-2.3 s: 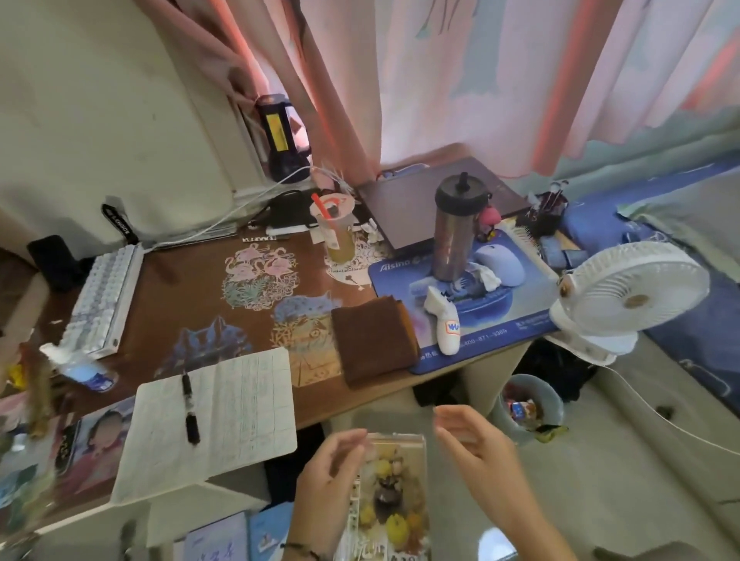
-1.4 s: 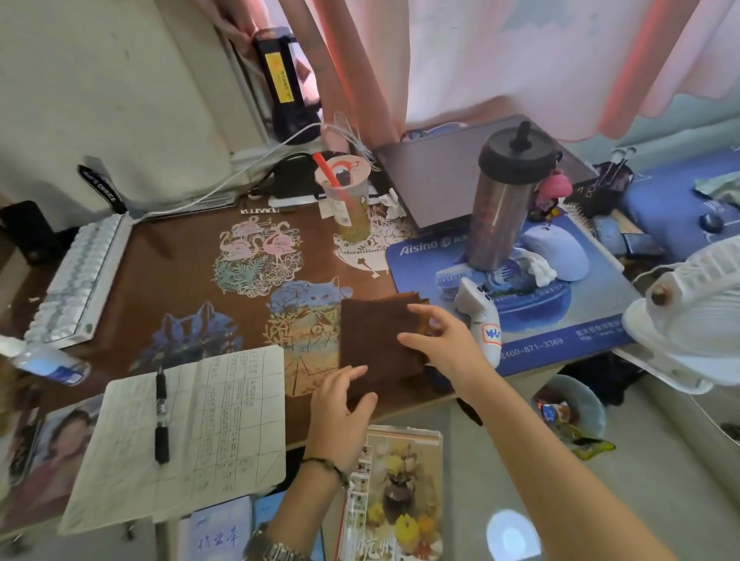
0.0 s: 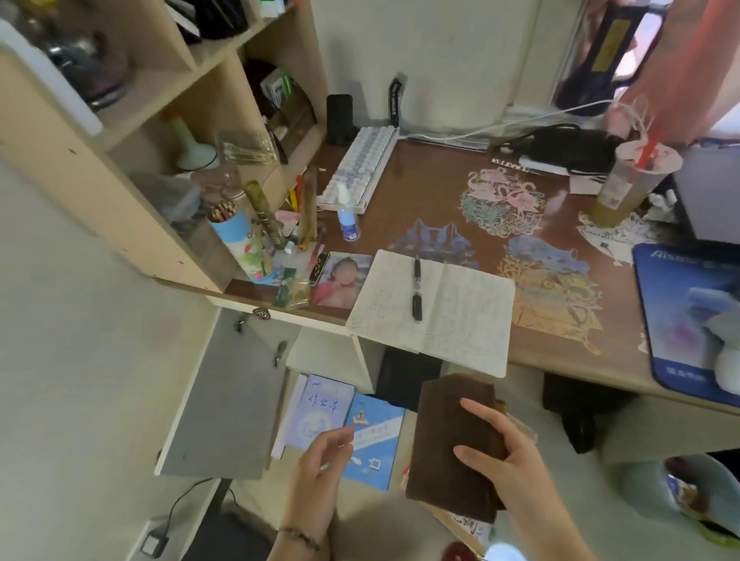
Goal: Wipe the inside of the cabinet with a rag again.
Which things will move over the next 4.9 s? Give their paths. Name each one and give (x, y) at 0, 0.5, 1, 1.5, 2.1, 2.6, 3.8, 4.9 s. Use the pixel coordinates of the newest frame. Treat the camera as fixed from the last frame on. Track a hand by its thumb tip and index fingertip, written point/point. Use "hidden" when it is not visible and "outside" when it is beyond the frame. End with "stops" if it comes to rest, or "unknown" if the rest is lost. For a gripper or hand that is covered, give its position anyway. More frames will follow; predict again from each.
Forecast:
folded brown rag: (456, 445) (314, 397) (315, 394) (345, 400) (340, 395) (345, 401) (348, 372) (365, 348)
left hand: (351, 445)/(360, 435) (230, 385)/(236, 381) (244, 384)/(251, 378) (302, 392)/(307, 386) (318, 387)/(321, 385) (320, 390)/(322, 389) (318, 384)/(321, 383) (321, 352)/(323, 350)
right hand: (454, 447)/(460, 402) (305, 398)/(318, 366) (307, 394)/(318, 365) (339, 401)/(340, 378) (339, 399)/(335, 383) (341, 403)/(335, 386) (341, 384)/(342, 388) (348, 351)/(360, 342)

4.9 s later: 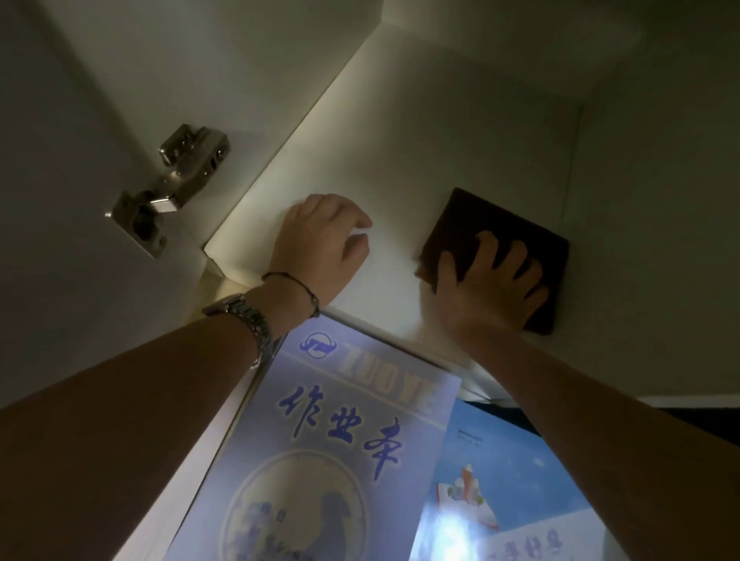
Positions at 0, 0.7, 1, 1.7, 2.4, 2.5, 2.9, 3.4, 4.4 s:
folded brown rag: (495, 259) (515, 196) (522, 169) (534, 128) (540, 106) (539, 105) (490, 101) (482, 141) (458, 280)
left hand: (358, 239)/(362, 233) (389, 196)/(388, 190) (385, 193)/(388, 186) (388, 191)/(390, 182) (388, 189)/(390, 180) (387, 189)/(390, 180) (387, 186)/(389, 178) (386, 188)/(390, 179) (374, 206)/(384, 202)
right hand: (448, 258)/(488, 238) (473, 192)/(508, 168) (483, 165)/(515, 143) (496, 125)/(527, 107) (503, 104)/(531, 87) (501, 103)/(528, 87) (453, 99)/(480, 77) (442, 141)/(474, 116) (411, 279)/(450, 252)

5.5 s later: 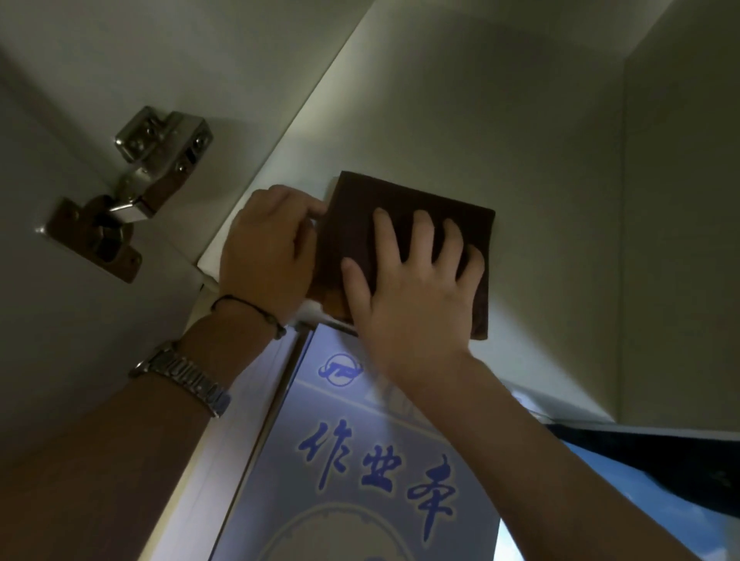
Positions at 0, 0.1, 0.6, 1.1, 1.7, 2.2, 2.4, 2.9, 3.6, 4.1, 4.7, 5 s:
folded brown rag: (407, 254) (411, 233) (442, 161) (442, 116) (423, 58) (423, 38) (424, 33) (422, 31) (380, 64) (369, 110) (364, 125) (364, 126)
left hand: (303, 220)/(316, 215) (302, 214)/(315, 204) (349, 158)/(347, 156) (350, 156)/(349, 151) (348, 153)/(352, 153) (348, 155)/(356, 151) (348, 156)/(355, 152) (348, 158)/(357, 151) (326, 165)/(349, 145) (326, 147)/(337, 116) (363, 141)/(347, 138) (393, 142)/(390, 110)
right hand: (358, 259)/(392, 224) (360, 235)/(394, 202) (400, 155)/(432, 118) (399, 114)/(428, 78) (386, 59)/(411, 29) (385, 35)/(413, 7) (386, 31)/(414, 2) (386, 30)/outside (338, 69)/(362, 37) (420, 124)/(410, 99) (465, 178)/(454, 145) (464, 179)/(455, 141)

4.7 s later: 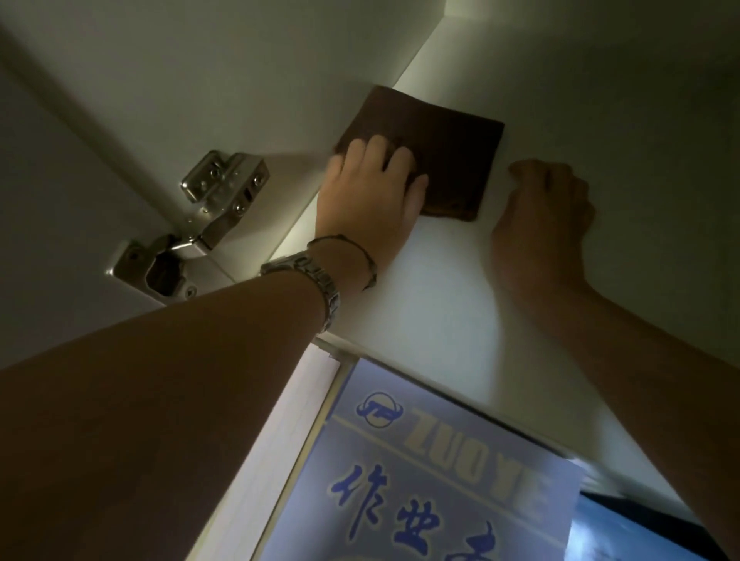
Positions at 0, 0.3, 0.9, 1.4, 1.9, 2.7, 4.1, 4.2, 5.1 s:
folded brown rag: (419, 154) (419, 153) (377, 216) (353, 268) (358, 282) outside hidden hidden hidden
left hand: (417, 170)/(400, 166) (449, 170)/(447, 136) (414, 242)/(406, 205) (386, 299)/(387, 259) (392, 319)/(400, 276) (577, 517)/(554, 453) unknown
right hand: (527, 208)/(516, 172) (526, 209)/(517, 168) (526, 204)/(514, 174) (484, 199)/(475, 176) (418, 268)/(382, 212) outside/(619, 503) unknown

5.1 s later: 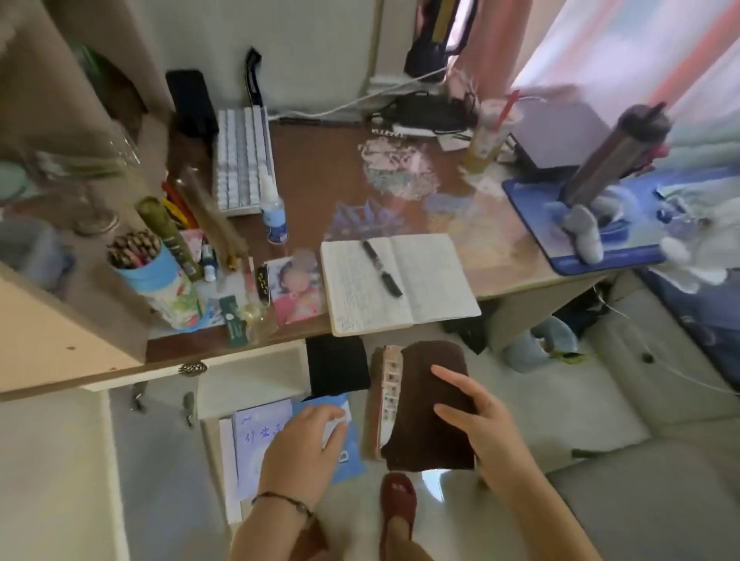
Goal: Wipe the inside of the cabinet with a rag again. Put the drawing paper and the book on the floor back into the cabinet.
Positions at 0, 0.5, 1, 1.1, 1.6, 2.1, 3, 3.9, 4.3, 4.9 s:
folded brown rag: (430, 407) (528, 386) (619, 308) (619, 292) (549, 235) (530, 245) (532, 244) (532, 244) hidden hidden
left hand: (345, 411)/(348, 403) (419, 371)/(420, 362) (540, 315)/(548, 311) (551, 305)/(563, 301) (534, 297)/(535, 293) (531, 284)/(526, 279) (491, 351)/(483, 348) (391, 403)/(392, 399) (409, 419)/(412, 419) (391, 407)/(393, 404)
right hand: (436, 409)/(432, 371) (536, 385)/(546, 342) (623, 307)/(621, 275) (622, 290)/(620, 261) (554, 233)/(547, 209) (543, 249)/(541, 228) (554, 348)/(554, 340) (505, 409)/(505, 401) (476, 424)/(478, 416) (438, 420)/(441, 413)

